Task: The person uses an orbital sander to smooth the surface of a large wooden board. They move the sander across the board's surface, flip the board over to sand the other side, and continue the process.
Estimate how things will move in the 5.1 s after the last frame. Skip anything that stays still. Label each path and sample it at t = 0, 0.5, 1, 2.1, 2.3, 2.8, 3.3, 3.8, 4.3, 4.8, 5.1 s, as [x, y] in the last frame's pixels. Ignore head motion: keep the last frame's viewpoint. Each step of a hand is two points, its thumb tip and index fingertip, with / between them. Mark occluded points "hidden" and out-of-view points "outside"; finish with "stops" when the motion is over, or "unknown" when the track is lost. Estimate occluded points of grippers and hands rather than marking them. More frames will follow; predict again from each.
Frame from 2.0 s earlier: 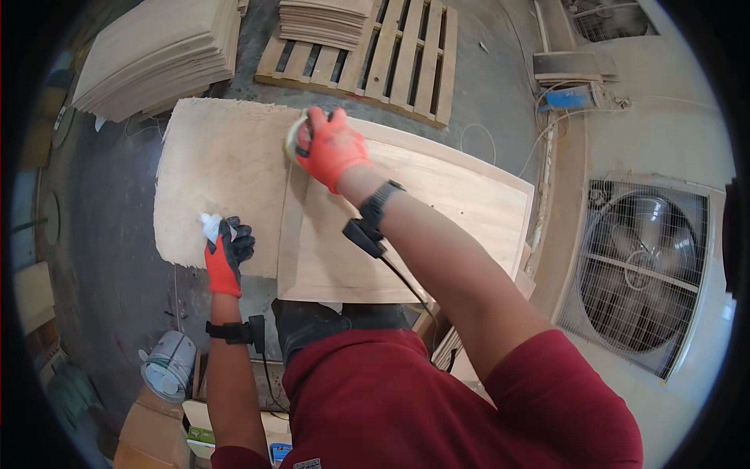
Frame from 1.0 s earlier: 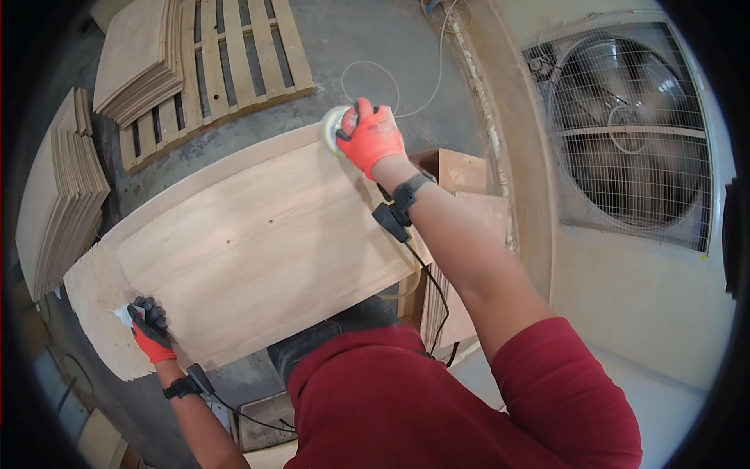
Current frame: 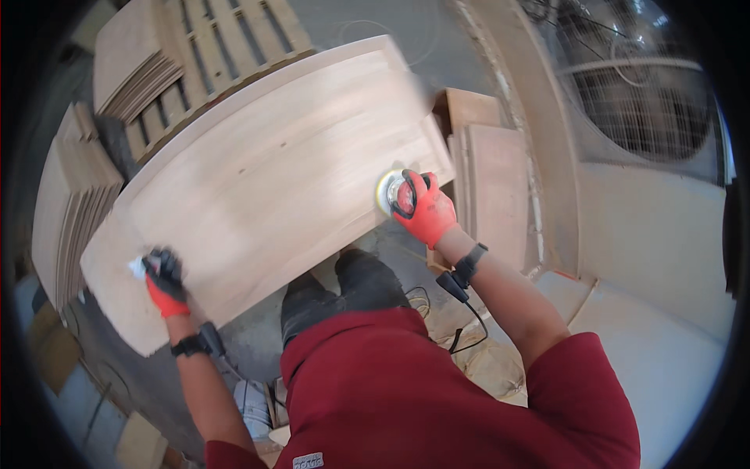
pneumatic orbital sander: [398, 195] [226, 286] [200, 240] [388, 125] [357, 124] [366, 186] [444, 143] [478, 147] [439, 97] [414, 111] [418, 109]
small white glue bottle: [139, 267] [159, 343] [154, 318] [146, 296] [133, 298] [143, 297] stops
left hand: [144, 263]/[158, 255] [156, 334]/[163, 321] [153, 313]/[161, 302] [148, 287]/[159, 284] [137, 287]/[147, 288] [137, 296]/[137, 307] [218, 226]/[184, 220] [295, 166]/[254, 178] [296, 163]/[254, 173] [295, 157]/[253, 168] [299, 155]/[259, 165]
right hand: [398, 214]/[409, 174] [242, 298]/[219, 281] [212, 250]/[196, 225] [390, 141]/[394, 100] [364, 142]/[360, 99] [379, 204]/[371, 163] [450, 159]/[455, 124] [480, 152]/[481, 127] [447, 110]/[444, 74] [427, 129]/[411, 87] [423, 125]/[408, 87]

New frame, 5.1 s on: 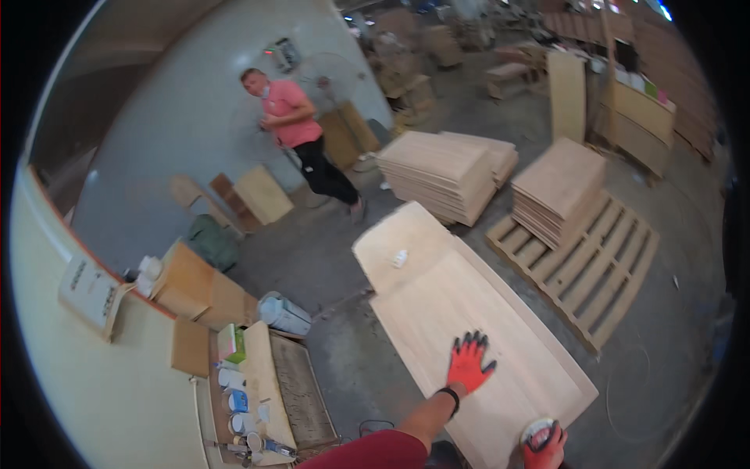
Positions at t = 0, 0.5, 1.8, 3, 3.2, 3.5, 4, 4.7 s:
pneumatic orbital sander: [539, 436] [528, 434] outside [572, 408] [577, 405] [572, 408] [557, 429] [530, 445]
left hand: [490, 364]/[481, 338] [471, 362]/[465, 338] [480, 346]/[470, 322] [473, 363]/[478, 344] stops
right hand: [527, 444]/[556, 422] [519, 447]/[545, 430] outside [584, 409]/[581, 400] [585, 408]/[586, 400] [561, 417]/[591, 405] [551, 434]/[571, 427] [516, 453]/[547, 445]

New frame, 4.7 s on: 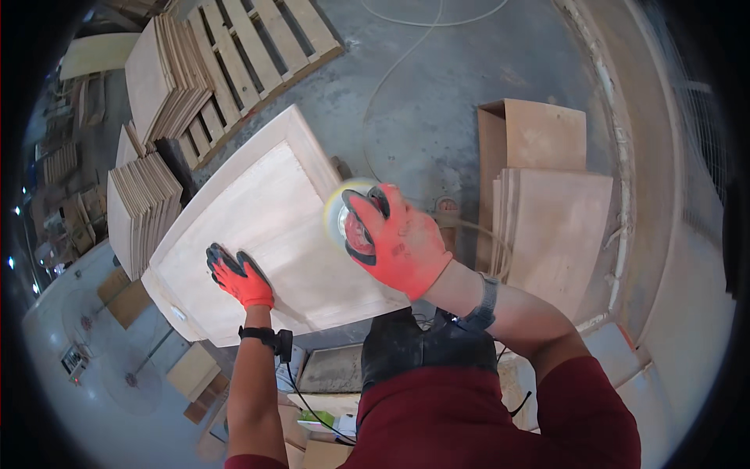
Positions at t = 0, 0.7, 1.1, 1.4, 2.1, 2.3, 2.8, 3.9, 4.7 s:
pneumatic orbital sander: [354, 223] [408, 252] [404, 274] [423, 268] [400, 299] [374, 300] [334, 313] [261, 342] [239, 356]
left hand: [239, 256]/[214, 248] [236, 252]/[210, 247] [235, 248]/[208, 243] [238, 237]/[210, 235] [257, 251]/[236, 231] [253, 247]/[232, 226] [280, 245]/[260, 219] [213, 274]/[200, 258] [218, 278]/[203, 258]
right hand: [365, 244]/[366, 190] [408, 252]/[412, 222] [410, 291]/[419, 249] [426, 268]/[423, 244] [391, 310]/[415, 296] [370, 308]/[399, 294] [325, 323]/[351, 310] [259, 346]/[279, 342] [231, 357]/[251, 360]

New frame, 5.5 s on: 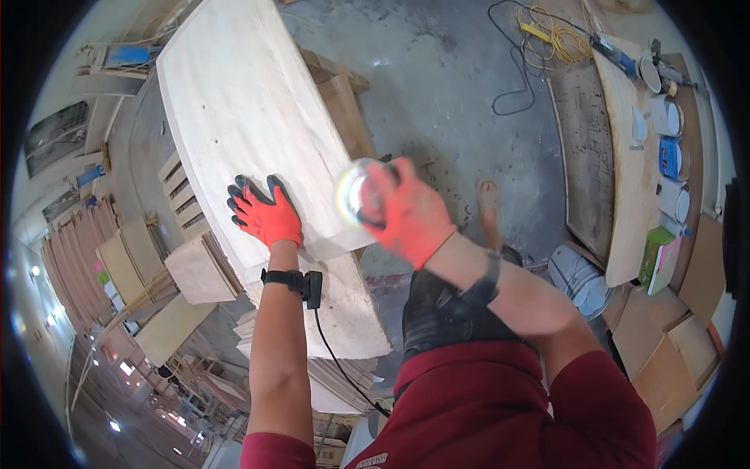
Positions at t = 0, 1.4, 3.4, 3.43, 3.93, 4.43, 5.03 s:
pneumatic orbital sander: [362, 195] [360, 111] outside outside outside outside [254, 5]
left hand: [273, 184]/[240, 183] [287, 198]/[253, 192] [285, 140]/[247, 131] [285, 140]/[248, 131] [282, 135]/[248, 133] [283, 128]/[249, 129] [193, 144]/[179, 163]
right hand: [369, 217]/[373, 172] [357, 106]/[365, 91] outside outside outside outside [256, 1]/outside

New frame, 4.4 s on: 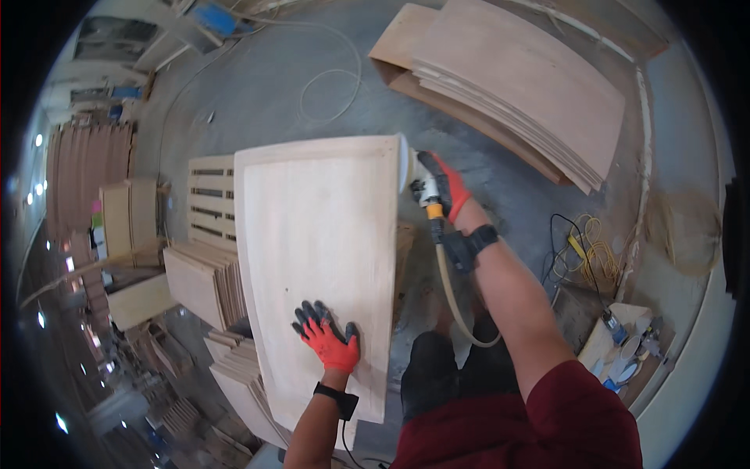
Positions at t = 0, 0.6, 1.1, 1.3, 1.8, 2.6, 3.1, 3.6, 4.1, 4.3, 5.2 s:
pneumatic orbital sander: [418, 171] [378, 188] [360, 144] [357, 129] [348, 71] [332, 40] [309, 88] [310, 130] [295, 126] [365, 132] [421, 144]
large framed wooden board: [319, 276] [319, 276] [284, 248] [260, 262] [160, 320] [290, 253] [331, 260] stops
left hand: [349, 330]/[320, 310] [255, 259]/[233, 258] [221, 253]/[218, 254] [198, 270]/[202, 267] [155, 411]/[159, 408] [329, 307]/[331, 298] [342, 323]/[324, 335] [397, 300]/[342, 318] [391, 307]/[337, 317] [387, 308]/[334, 317] [373, 305]/[322, 311]
right hand: [426, 152]/[417, 155] [383, 190]/[376, 151] [363, 154]/[366, 119] [361, 126]/[349, 95] [356, 70]/[338, 56] [321, 44]/[318, 39] [299, 78]/[304, 75] [311, 120]/[308, 111] [295, 118]/[293, 111] [366, 124]/[357, 113] [435, 143]/[412, 120]

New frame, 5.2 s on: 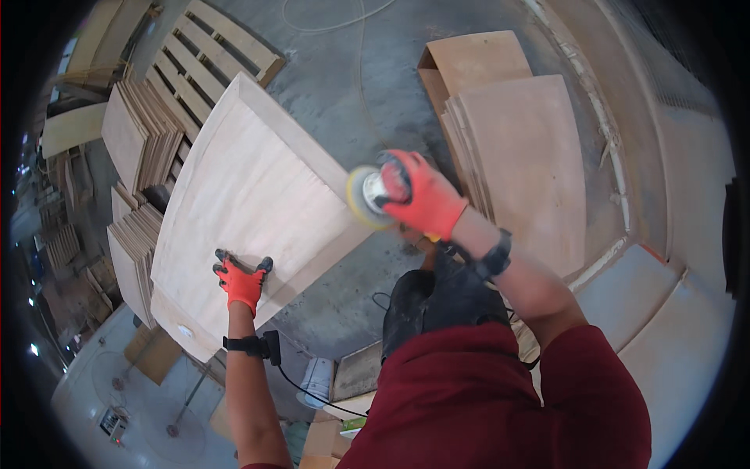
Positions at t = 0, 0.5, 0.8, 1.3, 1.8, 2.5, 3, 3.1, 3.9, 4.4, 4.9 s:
pneumatic orbital sander: [376, 192] [379, 181] [345, 189] [342, 147] [319, 117] [286, 89] [267, 74] [280, 87] [425, 219] [375, 215] [339, 244]
left hand: [264, 270]/[221, 253] [263, 287]/[224, 265] [265, 287]/[225, 266] [269, 291]/[227, 271] [273, 289]/[229, 270] [281, 285]/[233, 269] [281, 287]/[233, 271] [278, 286]/[232, 269] [188, 229]/[168, 199] [225, 285]/[210, 240] [224, 278]/[211, 234]
right hand: [387, 202]/[387, 161] [376, 174]/[370, 164] [363, 220]/[349, 166] [344, 143]/[344, 130] [317, 111]/[317, 107] [280, 68]/[284, 77] [268, 79]/[276, 53] [284, 82]/[290, 64] [431, 220]/[443, 202] [377, 222]/[397, 205] [340, 255]/[366, 236]

